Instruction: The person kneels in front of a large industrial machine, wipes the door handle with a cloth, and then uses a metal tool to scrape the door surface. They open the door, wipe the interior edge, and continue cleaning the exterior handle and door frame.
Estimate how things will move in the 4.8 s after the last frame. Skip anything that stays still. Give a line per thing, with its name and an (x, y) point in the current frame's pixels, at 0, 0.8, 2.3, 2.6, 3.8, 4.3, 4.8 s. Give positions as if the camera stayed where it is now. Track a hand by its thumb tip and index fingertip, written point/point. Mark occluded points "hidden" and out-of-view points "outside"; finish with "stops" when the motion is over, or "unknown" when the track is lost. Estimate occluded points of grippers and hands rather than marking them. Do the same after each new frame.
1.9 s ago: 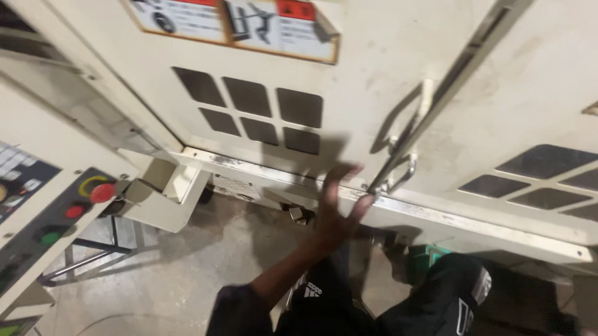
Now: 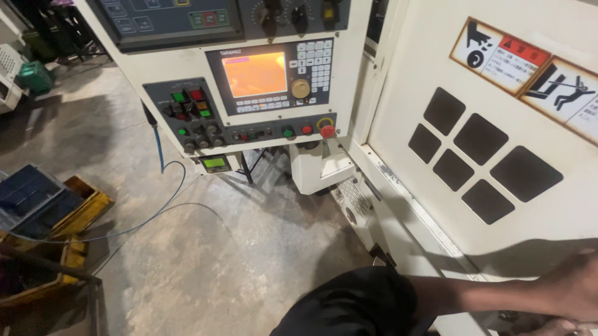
cream sliding door with two warning labels and painted handle: (500, 121) (526, 139) stops
right hand: (562, 284)/(571, 283) (559, 324)/(546, 320) stops

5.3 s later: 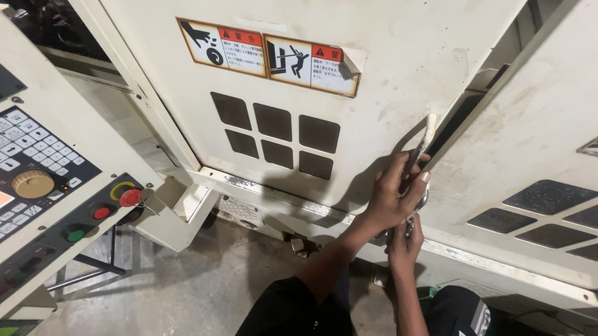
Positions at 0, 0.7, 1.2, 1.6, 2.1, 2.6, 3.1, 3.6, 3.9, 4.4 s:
cream sliding door with chrome handle: (528, 154) (527, 157) (529, 153) (527, 155) (528, 153) (528, 155) (530, 156) (531, 155) (468, 184) hidden
left hand: (426, 175)/(424, 157) (426, 176)/(425, 158) (426, 175)/(424, 157) (427, 175)/(426, 158) (427, 174)/(425, 157) (427, 176)/(425, 157) (427, 176)/(425, 158) (426, 176)/(425, 159) (427, 174)/(426, 154) (417, 176)/(408, 158)

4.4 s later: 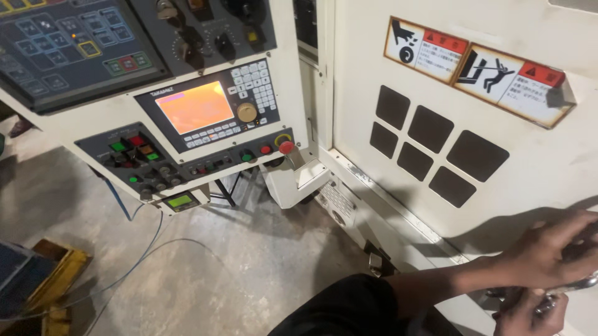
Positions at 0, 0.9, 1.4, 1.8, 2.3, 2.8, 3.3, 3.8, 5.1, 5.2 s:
cream sliding door with two warning labels and painted handle: (462, 110) (465, 109) (473, 120) (482, 124) (480, 126) (484, 127) stops
slim metal shaft: hidden hidden hidden (497, 331) (500, 335) (497, 334) outside outside outside outside
left hand: (594, 259)/(589, 233) outside/(593, 233) outside outside outside outside outside outside (596, 241)/(593, 228) (594, 240)/(591, 227)
right hand: (535, 287)/(529, 289) (538, 289)/(528, 294) (536, 296)/(531, 296) (537, 298)/(530, 295) (537, 300)/(530, 295) (538, 300)/(532, 296) (544, 298)/(536, 293) (563, 312)/(554, 307) outside outside

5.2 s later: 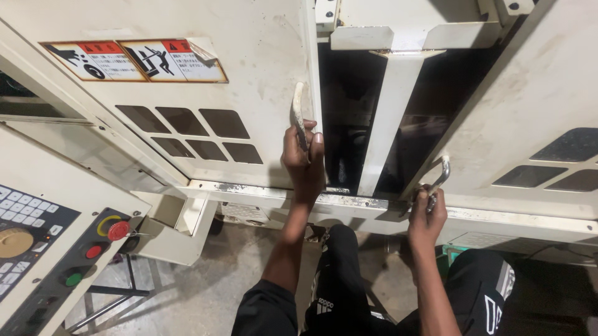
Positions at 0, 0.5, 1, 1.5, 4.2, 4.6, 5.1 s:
cream sliding door with two warning labels and painted handle: (192, 95) (192, 97) (196, 96) (203, 100) (241, 143) (267, 135) (228, 98)
cream sliding door with chrome handle: (537, 112) (542, 122) (549, 133) outside outside hidden hidden
slim metal shaft: (409, 209) (417, 210) (437, 209) (533, 228) (435, 302) (420, 225) (330, 117)
left hand: (317, 134)/(313, 125) (317, 136)/(315, 128) (314, 137)/(309, 129) (310, 136)/(303, 126) (212, 99)/(204, 96) (247, 92)/(249, 106) (249, 87)/(257, 108)
right hand: (422, 191)/(418, 192) (433, 192)/(429, 193) (456, 194)/(451, 194) (544, 232)/(533, 222) (452, 283)/(424, 294) (417, 189)/(401, 200) (328, 94)/(322, 102)

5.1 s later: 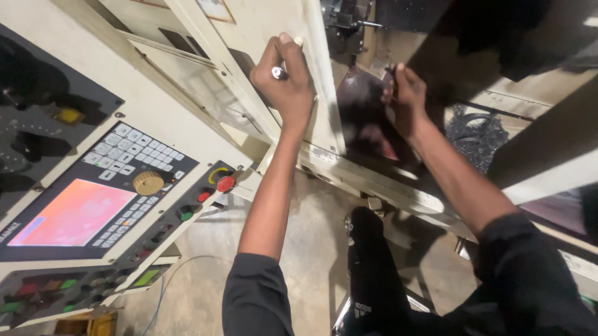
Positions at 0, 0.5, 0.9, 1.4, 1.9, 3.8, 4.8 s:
cream sliding door with two warning labels and painted handle: (257, 47) (251, 42) (255, 44) (254, 40) (253, 43) (239, 35) hidden
slim metal shaft: (391, 84) (369, 14) (382, 59) (364, 41) (366, 21) hidden hidden
slim metal shaft: (372, 24) (373, 24) (397, 18) (373, 22) (402, 22) hidden outside
slim metal shaft: (278, 73) (273, 79) (273, 80) (270, 84) (272, 82) (267, 71) hidden
right hand: (397, 54)/(387, 63) outside/(367, 8) outside/(383, 3) outside/(359, 19) (382, 3)/(388, 2) (391, 130)/(386, 136) outside

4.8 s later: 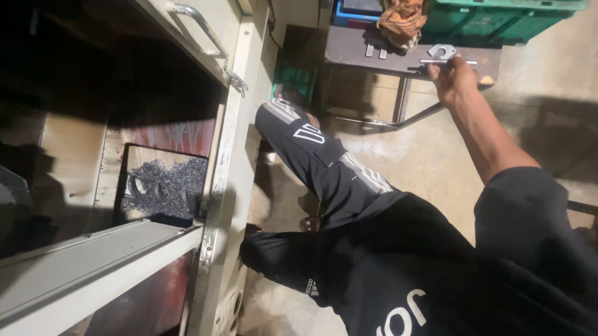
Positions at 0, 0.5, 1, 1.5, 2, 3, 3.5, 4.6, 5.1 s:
slim metal shaft: (448, 62) (442, 43) hidden hidden hidden hidden hidden hidden hidden
slim metal shaft: hidden hidden hidden (231, 306) (259, 229) (173, 136) hidden hidden hidden
right hand: (455, 45)/(444, 45) (449, 47)/(434, 49) (365, 79)/(368, 71) (257, 230)/(238, 218) (260, 239)/(244, 230) (140, 149)/(151, 155) (49, 97)/(32, 80) outside unknown

